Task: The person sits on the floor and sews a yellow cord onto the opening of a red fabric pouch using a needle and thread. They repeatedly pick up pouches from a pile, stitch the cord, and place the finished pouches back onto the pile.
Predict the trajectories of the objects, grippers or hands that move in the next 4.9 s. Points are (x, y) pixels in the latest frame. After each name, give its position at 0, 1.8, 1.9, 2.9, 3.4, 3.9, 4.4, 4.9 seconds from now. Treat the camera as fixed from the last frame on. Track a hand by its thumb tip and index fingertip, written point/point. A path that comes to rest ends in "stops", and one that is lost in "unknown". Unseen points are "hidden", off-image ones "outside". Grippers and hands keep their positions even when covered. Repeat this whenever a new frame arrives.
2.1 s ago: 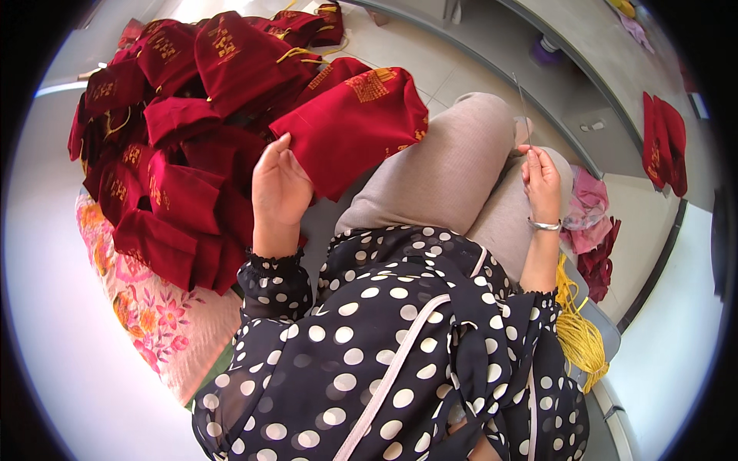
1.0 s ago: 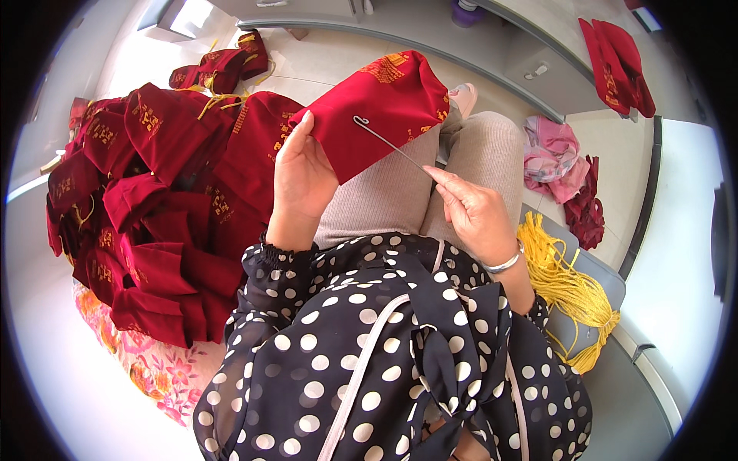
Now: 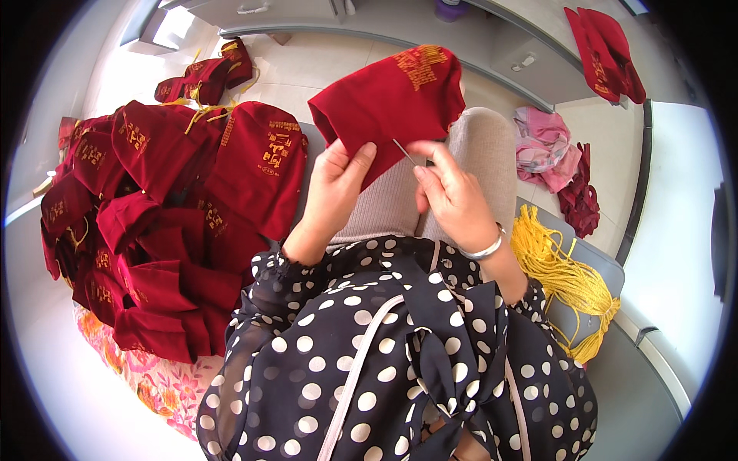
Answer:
red fabric pouch with gold print: (390, 106) (358, 127) (360, 127) (374, 134) (383, 133) (380, 133) (379, 138) (381, 155)
long metal threading needle: (402, 150) (276, 107) (278, 107) (379, 212) (377, 206) (371, 204) (351, 213) (391, 215)
yellow tasseled cord: hidden hidden hidden hidden hidden (550, 241) (520, 177) (341, 99)
left hand: (368, 147)/(378, 133) (310, 140)/(310, 124) (308, 140)/(309, 124) (323, 177)/(334, 143) (336, 139)/(333, 127) (331, 139)/(329, 125) (327, 181)/(351, 142) (364, 145)/(366, 131)
right hand: (421, 172)/(411, 150) (446, 121)/(445, 120) (451, 124)/(449, 122) (468, 97)/(470, 90) (549, 228)/(551, 224) (551, 229)/(555, 228) (431, 85)/(430, 82) (358, 97)/(361, 92)

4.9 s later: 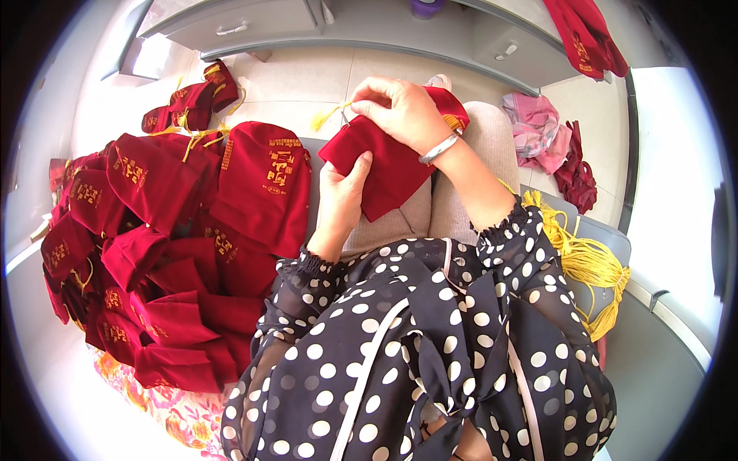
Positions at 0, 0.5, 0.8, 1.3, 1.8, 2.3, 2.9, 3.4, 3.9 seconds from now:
red fabric pouch with gold print: (386, 161) (393, 160) (396, 160) (398, 160) (399, 160) (396, 156) (389, 125) (329, 86) (315, 72)
long metal threading needle: (404, 219) (406, 219) (406, 219) (406, 219) (405, 219) (404, 218) (414, 185) (415, 165) (508, 140)
yellow tasseled cord: (340, 109) (343, 125) (344, 130) (347, 132) (339, 112) (349, 97) (446, 99) (398, 62) (384, 51)
left hand: (368, 153)/(368, 139) (374, 153)/(373, 138) (378, 154)/(377, 139) (384, 155)/(383, 139) (384, 152)/(386, 141) (380, 150)/(379, 134) (371, 122)/(369, 108) (302, 77)/(295, 66) (264, 73)/(272, 64)
right hand: (357, 106)/(359, 101) (365, 115)/(366, 109) (363, 115)/(363, 113) (365, 126)/(365, 126) (349, 115)/(360, 121) (357, 88)/(363, 82) (416, 193)/(415, 197) (452, 212)/(447, 214) (513, 173)/(504, 173)

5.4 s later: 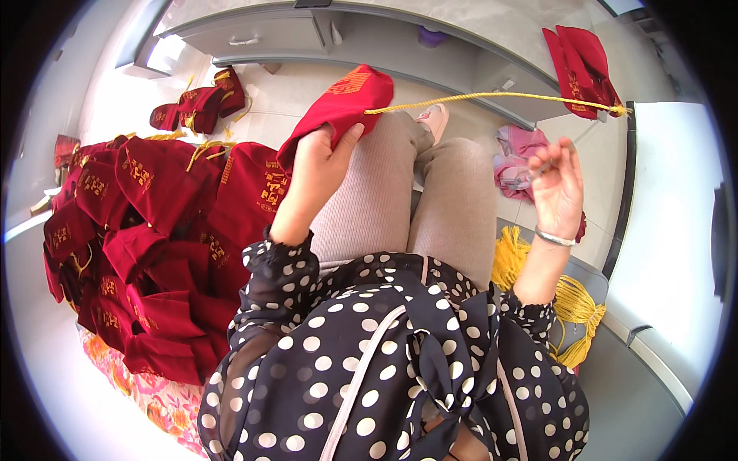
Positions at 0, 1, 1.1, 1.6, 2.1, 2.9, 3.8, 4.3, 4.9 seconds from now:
red fabric pouch with gold print: (343, 109) (410, 174) (411, 175) (414, 157) (406, 186) (401, 139) (346, 105) (320, 100) (322, 109)
long metal threading needle: (580, 138) (443, 87) (436, 92) (435, 84) (403, 117) (391, 206) (397, 173) (560, 153) (503, 129)
yellow tasseled cord: (484, 96) (499, 66) (488, 65) (403, 107) (399, 79) (368, 83) (279, 72) (436, 113) (437, 70)
left hand: (361, 128)/(356, 128) (371, 149)/(389, 153) (373, 151)/(390, 155) (397, 174)/(402, 156) (391, 160)/(396, 148) (367, 123)/(373, 115) (310, 94)/(323, 85) (262, 91)/(285, 91) (336, 121)/(333, 116)
right hand: (568, 152)/(560, 137) (439, 85)/(426, 87) (429, 95)/(416, 96) (444, 66)/(415, 61) (391, 133)/(394, 125) (398, 215)/(392, 213) (420, 214)/(415, 219) (557, 188)/(543, 188) (520, 120)/(509, 104)

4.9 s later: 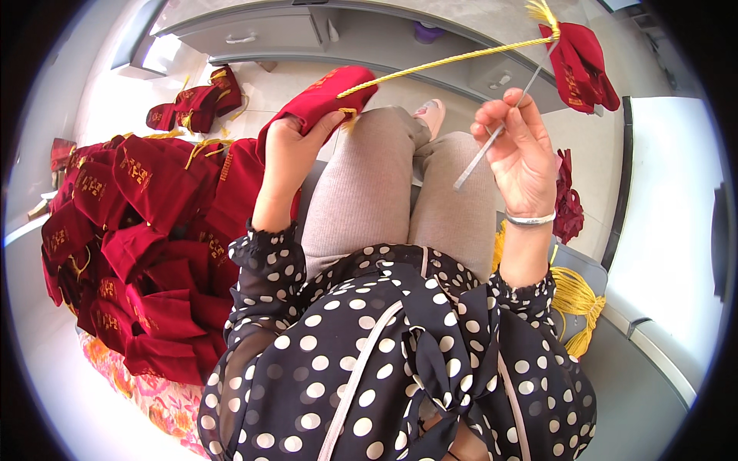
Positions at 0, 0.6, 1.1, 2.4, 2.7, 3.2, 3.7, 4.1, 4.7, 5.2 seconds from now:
red fabric pouch with gold print: (323, 104) (397, 154) (402, 158) (381, 115) (355, 98) (307, 91) (337, 99) (363, 109) (362, 141) (372, 143)
long metal threading needle: (504, 121) (448, 68) (426, 76) (394, 198) (393, 181) (452, 183) (397, 144) (395, 131) (383, 106) (414, 95)
yellow tasseled cord: (438, 63) (408, 149) (415, 139) (384, 86) (347, 59) (342, 113) (351, 94) (371, 97) (359, 117) (368, 120)
left hand: (337, 116)/(334, 110) (355, 121)/(383, 124) (386, 169)/(391, 149) (343, 99)/(351, 88) (317, 82)/(324, 72) (257, 92)/(272, 80) (336, 107)/(321, 86) (372, 130)/(363, 112) (311, 163)/(323, 150) (345, 159)/(335, 167)
right hand: (521, 113)/(509, 97) (435, 72)/(432, 69) (433, 49)/(410, 54) (396, 219)/(401, 227) (409, 213)/(403, 212) (479, 216)/(471, 222) (434, 191)/(427, 191) (432, 186)/(423, 190) (418, 157)/(412, 159) (434, 128)/(432, 128)

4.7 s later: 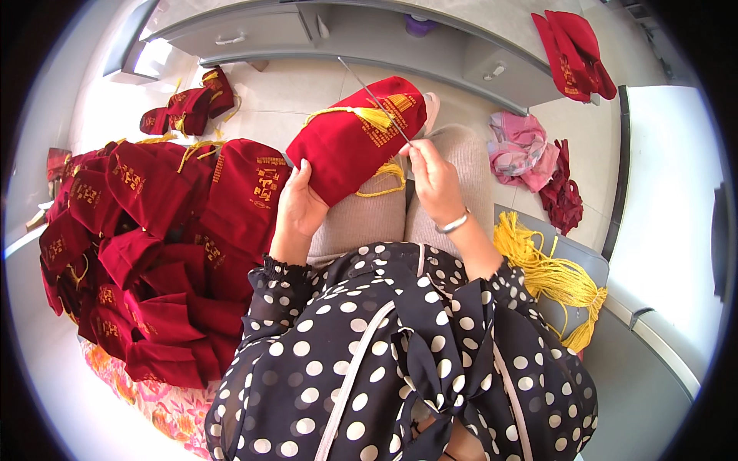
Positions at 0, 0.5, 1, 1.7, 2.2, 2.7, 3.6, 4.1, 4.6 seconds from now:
red fabric pouch with gold print: (355, 136) (364, 138) (353, 132) (95, 195) stops
long metal threading needle: (375, 100) (407, 88) (437, 71) (452, 67) (452, 70) (452, 72) (383, 127) (302, 157) (303, 186)
yellow tasseled cord: (352, 112) (361, 114) (355, 111) (91, 205) stops
red fabric pouch with gold print: (128, 255) (128, 255) (128, 255) (128, 255) (131, 248) (103, 292) (340, 139) (352, 139) (348, 146)
left hand: (304, 160)/(316, 147) (339, 155)/(329, 164) (329, 144)/(333, 136) (126, 218)/(133, 211) (131, 235)/(136, 234) (99, 307)/(97, 299) (312, 184)/(320, 173) (325, 211)/(339, 201) (338, 171)/(345, 159)
right hand: (412, 151)/(407, 153) (428, 122)/(426, 122) (452, 108)/(441, 111) (468, 108)/(456, 111) unknown

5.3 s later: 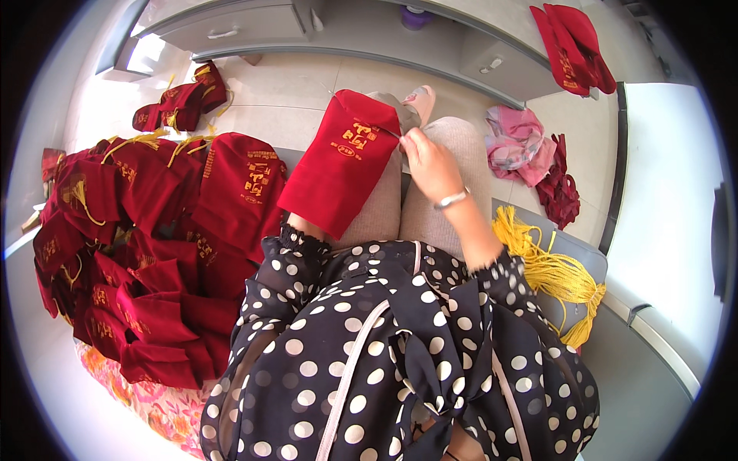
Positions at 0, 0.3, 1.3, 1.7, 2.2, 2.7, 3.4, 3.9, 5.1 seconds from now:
long metal threading needle: (375, 127) (374, 124) (382, 120) (380, 106) (396, 145) (396, 183) (383, 181) (373, 182) (359, 148)
red fabric pouch with gold print: (343, 161) (342, 161) (344, 161) (342, 162) (333, 131) (334, 131) (341, 135) (333, 134) (383, 136)
left hand: (331, 158)/(340, 143) (317, 163)/(329, 148) (306, 198)/(319, 186) (311, 203)/(319, 192) (277, 145)/(307, 126) (270, 148)/(303, 127) (312, 160)/(324, 141) (338, 178)/(330, 152) (352, 151)/(352, 135)
right hand: (402, 139)/(409, 143) (402, 135)/(407, 144) (411, 130)/(414, 141) (414, 126)/(409, 143) (462, 193)/(454, 196) (450, 219)/(443, 227) (431, 211)/(424, 219) (426, 212)/(421, 209) (402, 197)/(395, 161)

